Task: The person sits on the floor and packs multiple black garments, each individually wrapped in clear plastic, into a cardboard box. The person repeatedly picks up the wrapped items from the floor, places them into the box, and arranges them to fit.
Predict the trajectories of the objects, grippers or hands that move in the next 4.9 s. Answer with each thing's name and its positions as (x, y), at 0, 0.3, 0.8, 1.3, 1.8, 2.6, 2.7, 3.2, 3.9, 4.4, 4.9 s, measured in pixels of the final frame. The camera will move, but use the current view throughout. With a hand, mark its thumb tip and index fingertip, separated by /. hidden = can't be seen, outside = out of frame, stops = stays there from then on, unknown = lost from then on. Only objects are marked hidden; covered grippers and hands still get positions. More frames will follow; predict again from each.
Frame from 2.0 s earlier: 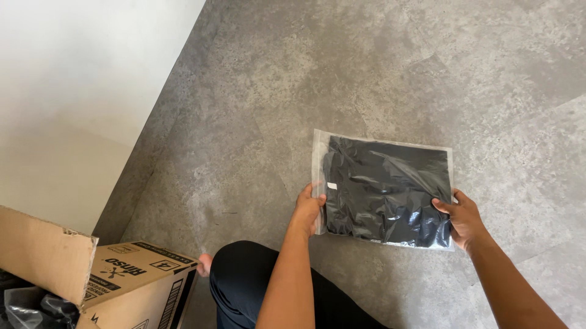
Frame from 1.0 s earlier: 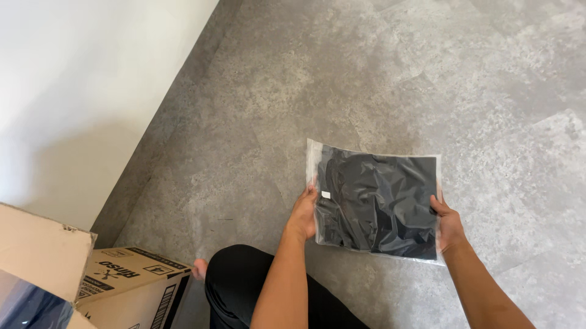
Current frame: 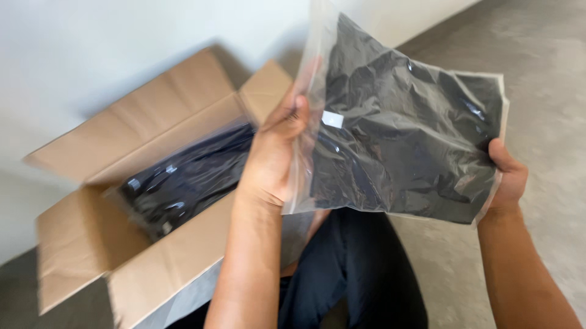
black garment in clear plastic bag: (403, 137) (245, 117) (160, 158) (162, 176) (169, 177) (155, 186) (162, 185) (175, 187) (162, 189) (163, 185) (152, 187)
left hand: (308, 99)/(315, 66) (8, 159)/(17, 98) (28, 234)/outside (42, 222)/(31, 202) (51, 221)/(54, 206) (99, 244)/(97, 207) (97, 246)/(97, 202) (117, 252)/(111, 197) (106, 247)/(102, 199) (115, 243)/(116, 200) (112, 221)/(112, 214)
right hand: (494, 141)/(470, 117) (333, 84)/(314, 59) (134, 112)/(126, 80) (138, 152)/(129, 120) (168, 138)/(148, 129) (167, 194)/(140, 181) (181, 196)/(152, 178) (207, 196)/(165, 168) (153, 200)/(147, 182) (172, 201)/(164, 190) (147, 167)/(147, 159)

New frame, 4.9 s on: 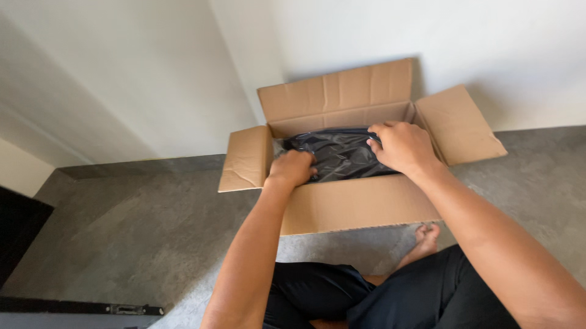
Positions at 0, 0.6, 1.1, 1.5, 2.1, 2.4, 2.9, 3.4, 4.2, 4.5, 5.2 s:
black garment in clear plastic bag: (341, 155) (354, 155) stops
left hand: (317, 168)/(314, 162) (378, 171)/(373, 157) outside outside outside outside outside outside outside outside outside
right hand: (373, 143)/(372, 136) (423, 170)/(417, 167) outside outside outside outside outside outside outside outside outside

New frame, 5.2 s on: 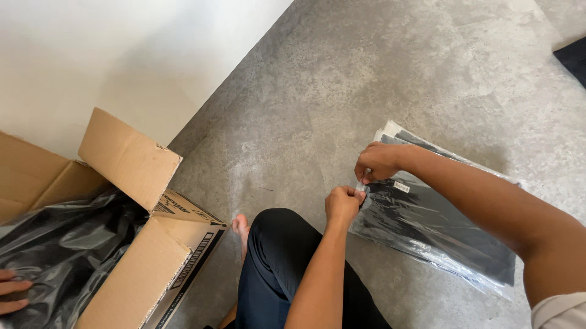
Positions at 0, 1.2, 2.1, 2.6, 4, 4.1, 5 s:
black garment in clear plastic bag: (435, 215) (439, 214) (438, 210) (437, 213) (253, 145) (193, 162) (80, 248)
left hand: (362, 195)/(360, 198) (361, 198)/(360, 199) (362, 197)/(355, 204) (367, 188)/(363, 196) (81, 190)/(92, 172) outside/(3, 221) outside
right hand: (364, 187)/(366, 183) (363, 194)/(365, 191) (500, 218)/(522, 216) (506, 218)/(520, 224) (311, 110)/(298, 101) (263, 121)/(247, 98) (88, 207)/(46, 178)

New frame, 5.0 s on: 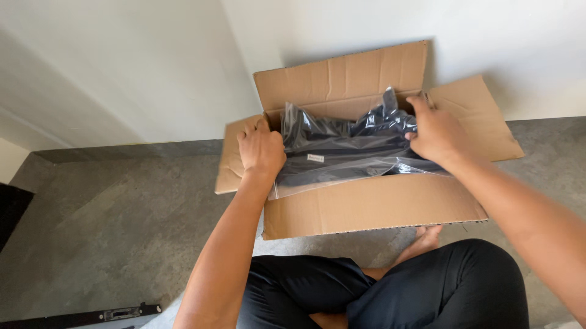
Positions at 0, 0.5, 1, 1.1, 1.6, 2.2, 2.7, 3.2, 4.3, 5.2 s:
black garment in clear plastic bag: (353, 148) (341, 155) (341, 158) (341, 159) (341, 166) (342, 163) (331, 157) stops
left hand: (277, 148)/(274, 149) (299, 164)/(300, 138) (274, 184)/(291, 149) (276, 184)/(292, 149) (307, 164)/(301, 152) (317, 156)/(324, 143) (475, 186)/(494, 168) outside outside outside
right hand: (408, 136)/(410, 100) (381, 173)/(363, 134) (389, 186)/(370, 136) (393, 189)/(370, 139) (369, 174)/(356, 156) (378, 167)/(367, 153) (518, 229)/(505, 205) outside outside outside

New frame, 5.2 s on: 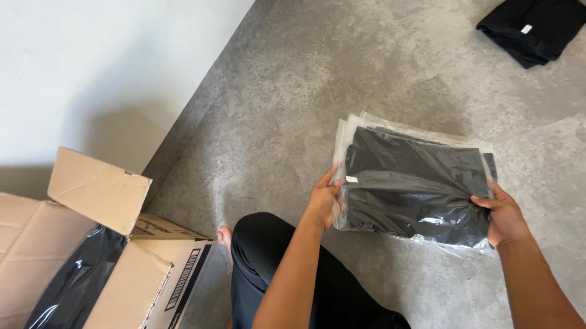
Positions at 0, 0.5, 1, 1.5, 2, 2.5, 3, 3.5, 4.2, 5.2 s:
black garment in clear plastic bag: (414, 187) (379, 173) (223, 173) outside outside (66, 311) outside (76, 305) (86, 303) (80, 307)
left hand: (337, 181)/(339, 163) (301, 171)/(302, 144) (104, 224)/(72, 176) outside outside outside outside outside outside outside
right hand: (471, 198)/(474, 173) (443, 174)/(444, 147) (304, 139)/(295, 101) (18, 230)/outside (36, 262)/outside (78, 266)/(70, 257) (80, 309)/(58, 305) (114, 296)/(87, 299) (126, 281)/(72, 295) (93, 307)/(77, 298)

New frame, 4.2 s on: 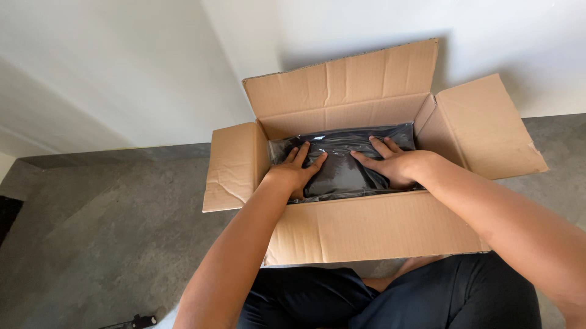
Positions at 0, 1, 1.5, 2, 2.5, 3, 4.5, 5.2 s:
black garment in clear plastic bag: (343, 164) (344, 164) (345, 163) (339, 146) stops
left hand: (302, 200)/(323, 157) (317, 167)/(317, 166) (320, 177)/(322, 168) (481, 196)/(491, 185) outside outside outside outside
right hand: (393, 189)/(358, 156) (384, 186)/(371, 166) (383, 181)/(376, 165) (521, 187)/(502, 152) outside outside outside outside

